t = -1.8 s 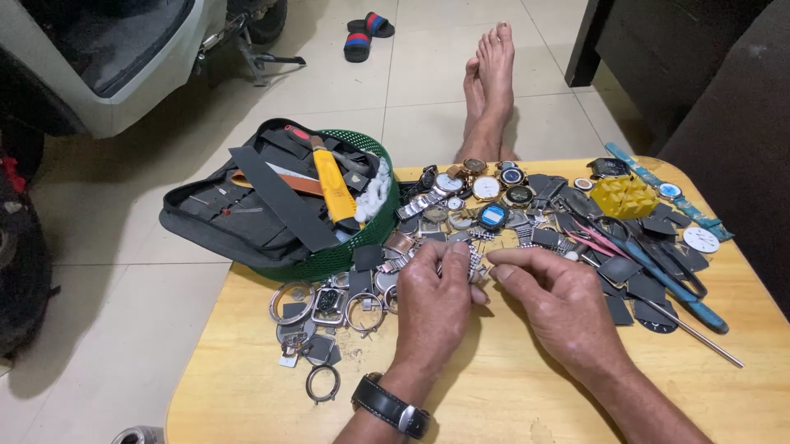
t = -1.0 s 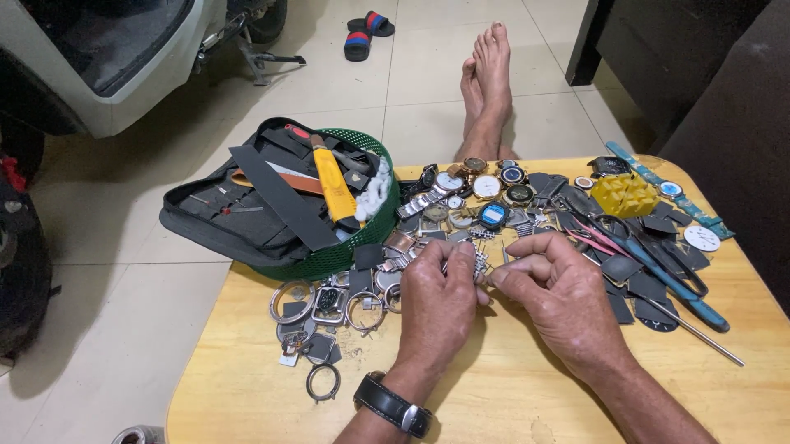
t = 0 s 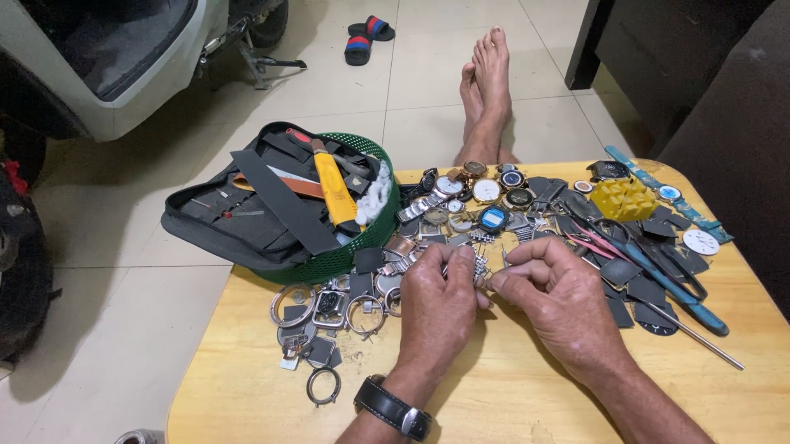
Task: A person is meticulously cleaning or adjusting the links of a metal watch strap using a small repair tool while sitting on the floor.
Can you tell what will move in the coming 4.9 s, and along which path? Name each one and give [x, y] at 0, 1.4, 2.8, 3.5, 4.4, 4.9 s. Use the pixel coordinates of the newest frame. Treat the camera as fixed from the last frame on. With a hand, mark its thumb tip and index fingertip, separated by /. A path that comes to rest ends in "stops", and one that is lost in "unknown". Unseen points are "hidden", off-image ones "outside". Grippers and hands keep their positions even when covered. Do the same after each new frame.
right hand: [502, 284]/[506, 260] [500, 287]/[509, 260] [504, 284]/[510, 261] [495, 286]/[506, 269] [497, 288]/[493, 286] [494, 290]/[492, 283]

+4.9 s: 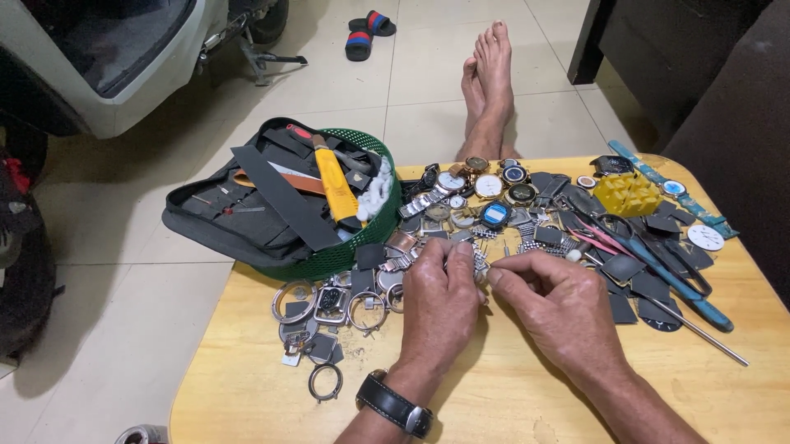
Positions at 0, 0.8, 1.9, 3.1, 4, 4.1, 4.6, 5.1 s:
silver metal link watch strap: [479, 263] [481, 264] [484, 264] [489, 258] [489, 282] [489, 282] [479, 262] [491, 266]
left hand: [469, 251]/[477, 261] [470, 250]/[478, 266] [474, 252]/[480, 268] [487, 260]/[489, 244] [489, 266]/[492, 269] [489, 265]/[491, 274] [473, 251]/[478, 258] [486, 260]/[489, 264]
right hand: [496, 285]/[494, 279] [494, 284]/[494, 279] [509, 278]/[508, 258] [506, 264]/[497, 275] [504, 270]/[501, 292] [504, 268]/[498, 289] [505, 277]/[501, 267] [506, 270]/[502, 259]

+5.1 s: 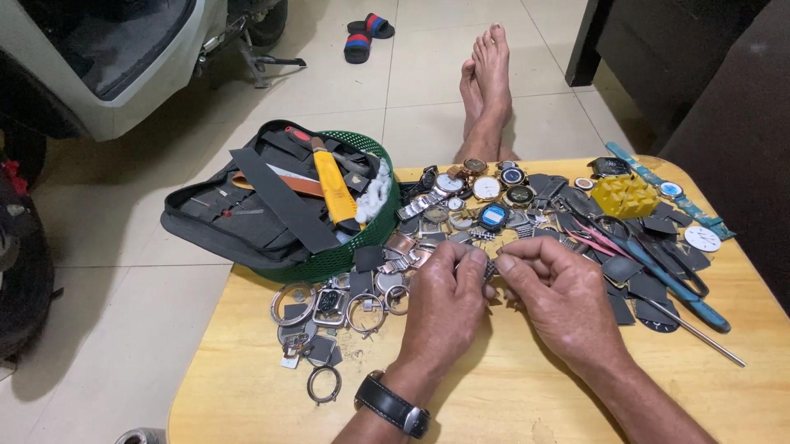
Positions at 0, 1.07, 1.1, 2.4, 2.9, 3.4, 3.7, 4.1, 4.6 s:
right hand: [504, 271]/[500, 260] [502, 289]/[499, 280] [502, 288]/[499, 280] [498, 287]/[495, 283] [509, 284]/[517, 266] [505, 288]/[513, 270] stops

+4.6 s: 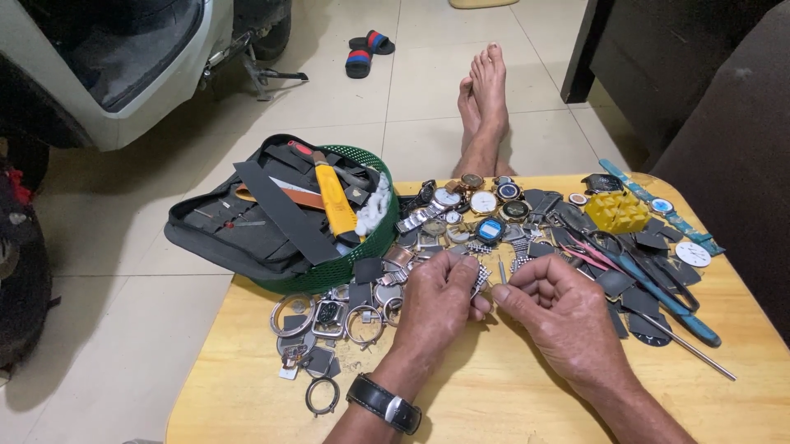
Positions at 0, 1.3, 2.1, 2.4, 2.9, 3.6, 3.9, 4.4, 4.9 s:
silver metal link watch strap: [480, 277] [481, 279] [483, 293] [481, 293] [496, 291] [474, 292] [474, 286] [482, 283] [488, 296]
left hand: [474, 264]/[478, 277] [476, 267]/[480, 280] [482, 274]/[488, 289] [481, 277]/[490, 288] [491, 280]/[504, 307] [484, 280]/[496, 296] [481, 266]/[500, 288] [493, 308]/[481, 249] [491, 282]/[491, 288]
right hand: [499, 302]/[508, 286] [501, 299]/[510, 287] [503, 302]/[502, 270] [497, 303]/[486, 282] [510, 291]/[499, 281] [498, 300]/[487, 284] [503, 299]/[494, 276] [514, 286]/[502, 274] [509, 296]/[508, 277]

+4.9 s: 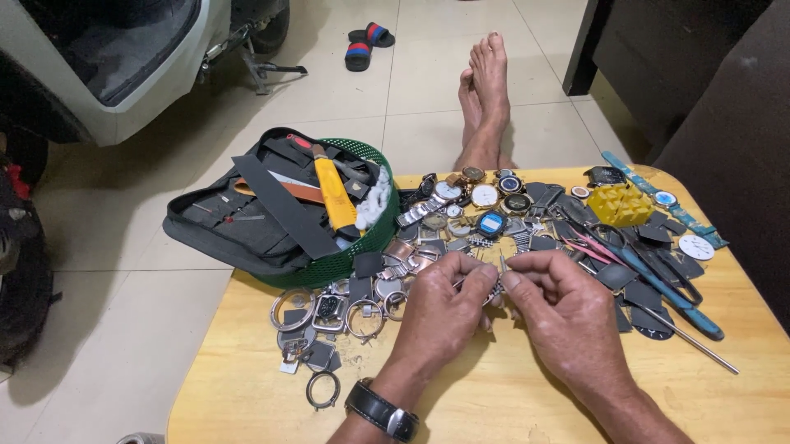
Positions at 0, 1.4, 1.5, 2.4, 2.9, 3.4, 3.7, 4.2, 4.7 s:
silver metal link watch strap: [489, 289] [473, 282] [478, 281] [474, 275] [476, 271] [474, 272] [476, 272] [470, 278] [460, 270]
left hand: [492, 274]/[492, 281] [497, 284]/[488, 269] [496, 292]/[490, 274] [477, 270]/[475, 275] [475, 270]/[477, 268] [476, 273]/[479, 272] [472, 271]/[478, 271] [480, 271]/[482, 271] [454, 259]/[458, 261]
right hand: [510, 289]/[510, 270] [507, 268]/[513, 250] [503, 264]/[511, 247] [495, 243]/[497, 249] [492, 272]/[485, 260] [488, 276]/[479, 261] [493, 272]/[487, 258] [487, 281]/[477, 265] [503, 279]/[497, 272]

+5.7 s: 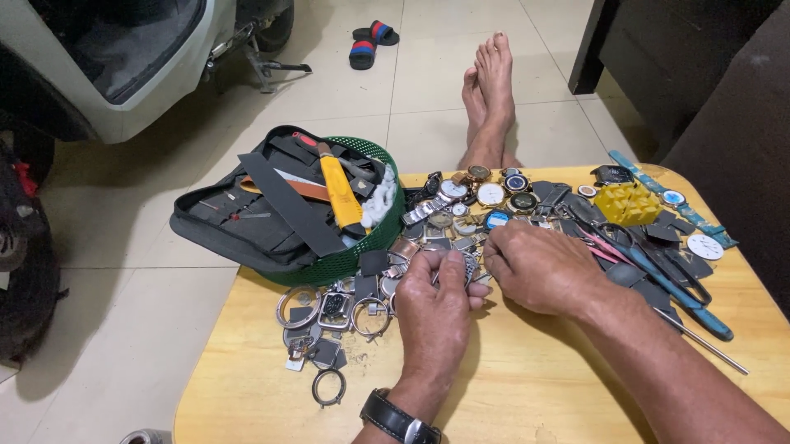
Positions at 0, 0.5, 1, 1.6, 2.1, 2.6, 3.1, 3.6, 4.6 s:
left hand: [462, 259]/[463, 257] [462, 259]/[465, 258] [463, 258]/[468, 259] [462, 257]/[469, 264] [463, 258]/[467, 259] [462, 258]/[465, 258] [466, 261]/[468, 259] [467, 264]/[468, 260] [476, 266]/[482, 269]
right hand: [491, 257]/[502, 266] [500, 255]/[507, 263] [503, 277]/[512, 253] [504, 278]/[513, 253] [501, 280]/[510, 255] [498, 281]/[507, 258] [497, 281]/[506, 264] [493, 286]/[504, 266] [491, 289]/[483, 259]

